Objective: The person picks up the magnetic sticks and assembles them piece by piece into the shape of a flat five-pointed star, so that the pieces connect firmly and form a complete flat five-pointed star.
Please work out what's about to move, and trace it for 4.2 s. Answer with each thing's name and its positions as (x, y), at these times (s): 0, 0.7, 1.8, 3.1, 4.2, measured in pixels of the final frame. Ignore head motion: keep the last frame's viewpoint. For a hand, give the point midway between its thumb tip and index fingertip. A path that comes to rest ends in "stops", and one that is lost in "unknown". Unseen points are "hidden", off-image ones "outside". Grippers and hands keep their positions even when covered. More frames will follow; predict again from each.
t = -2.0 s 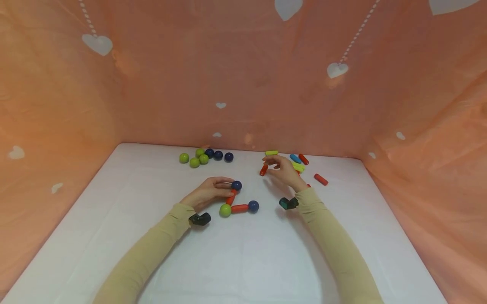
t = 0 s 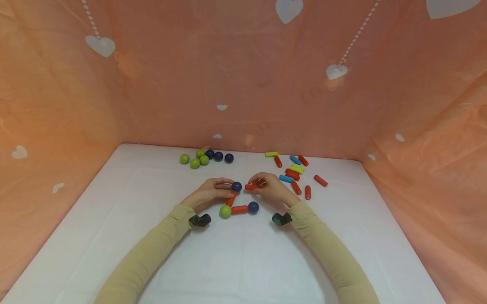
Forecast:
magnetic stick-and-ball assembly: (231, 206) (230, 207) (243, 208) (238, 211) (233, 211)
red magnetic stick: (252, 187) (247, 186) (225, 182) (224, 199) (223, 200)
left hand: (232, 189) (234, 185) (220, 191) (218, 193) (192, 163)
right hand: (247, 188) (244, 184) (254, 193) (229, 200) (223, 207)

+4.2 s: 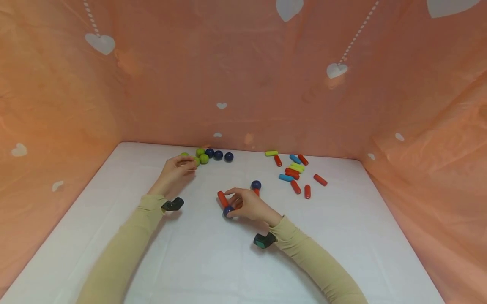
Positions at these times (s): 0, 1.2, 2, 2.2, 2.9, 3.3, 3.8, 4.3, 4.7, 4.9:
magnetic stick-and-ball assembly: (233, 210) (235, 210) (235, 210) (235, 210) (245, 211) (243, 212) (238, 216) (230, 214) stops
green magnetic ball: (196, 162) (199, 173) (216, 188) (217, 189) (218, 188) (220, 185) (224, 183) stops
left hand: (192, 162) (200, 171) (215, 187) (216, 188) (216, 189) (219, 186) (222, 185) stops

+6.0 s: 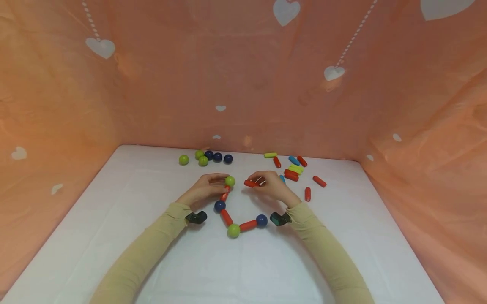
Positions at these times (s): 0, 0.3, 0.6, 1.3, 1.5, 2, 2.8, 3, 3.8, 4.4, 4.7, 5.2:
magnetic stick-and-ball assembly: (228, 217) (227, 218) (227, 218) (227, 219) (227, 219) (226, 218) (242, 219) (241, 220) (242, 218) (250, 213) stops
red magnetic stick: (225, 194) (226, 194) (226, 195) (226, 195) (225, 195) (221, 195) (226, 210) (226, 211) (229, 214) (237, 215) (241, 215) (242, 214)
green magnetic ball: (230, 181) (231, 181) (232, 182) (232, 183) (231, 183) (227, 182) (218, 200) (217, 201) (218, 206) (223, 214) (226, 215) (229, 217)
red magnetic stick: (251, 184) (244, 185) (242, 185) (243, 186) (242, 186) (238, 184) (226, 190) (226, 191) (223, 192) (223, 199) stops
left hand: (226, 184) (227, 184) (228, 182) (230, 181) (228, 181) (224, 181) (216, 196) (217, 198) (218, 201) (221, 197) stops
right hand: (247, 185) (240, 186) (239, 186) (253, 191) (256, 204) (254, 218) (262, 190) (265, 193) (263, 201) (263, 190) (263, 186) (242, 192)

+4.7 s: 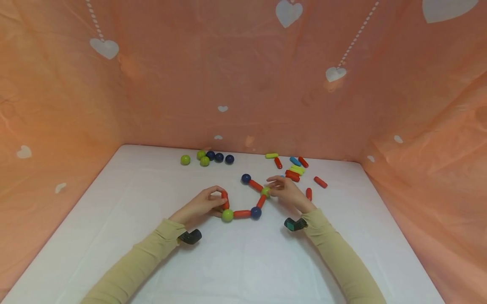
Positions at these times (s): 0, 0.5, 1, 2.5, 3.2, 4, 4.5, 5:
magnetic stick-and-ball assembly: (253, 211) (253, 212) (245, 210) (244, 209) (244, 210) (244, 209) (245, 209) (250, 211)
green magnetic ball: (185, 160) (185, 160) (185, 160) (185, 160) (189, 166) (219, 189) stops
left hand: (224, 199) (223, 198) (221, 198) (180, 150) (189, 165) (216, 185) (218, 190) (219, 192)
right hand: (264, 187) (243, 192) (226, 209) (226, 210) (226, 210) (226, 210) (227, 208) (252, 182)

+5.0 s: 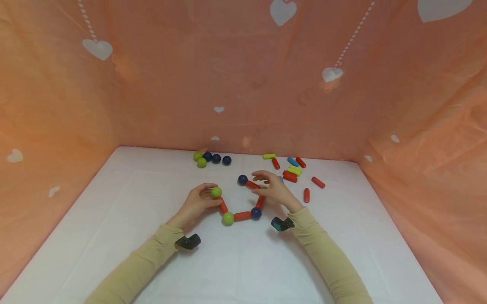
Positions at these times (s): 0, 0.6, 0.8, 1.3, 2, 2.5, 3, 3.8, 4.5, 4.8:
magnetic stick-and-ball assembly: (247, 213) (247, 214) (247, 215) (247, 219) (236, 215) stops
red magnetic stick: (242, 216) (242, 217) (238, 218) (234, 219) (223, 209) stops
green magnetic ball: (228, 219) (228, 218) (224, 216) (221, 214) (216, 199) stops
red magnetic stick: (223, 206) (223, 205) (222, 203) (224, 200) (227, 187) stops
green magnetic ball: (216, 193) (218, 192) (219, 189) (226, 187) (235, 180) stops
light blue magnetic stick: (281, 180) (281, 180) (281, 180) (281, 180) (281, 180) (281, 180) (278, 180) (267, 178) (249, 184) (248, 184)
left hand: (216, 194) (217, 194) (218, 192) (221, 193) (223, 185) stops
right hand: (249, 183) (257, 191) (261, 199) (265, 208) (263, 213) (280, 181) (275, 181) (262, 178) (244, 185) (244, 184)

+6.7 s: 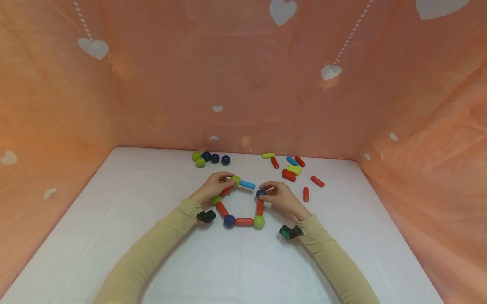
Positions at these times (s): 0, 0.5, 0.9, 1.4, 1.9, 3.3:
left hand: (233, 179) (234, 180) (231, 179) (215, 191) (219, 196) (220, 193)

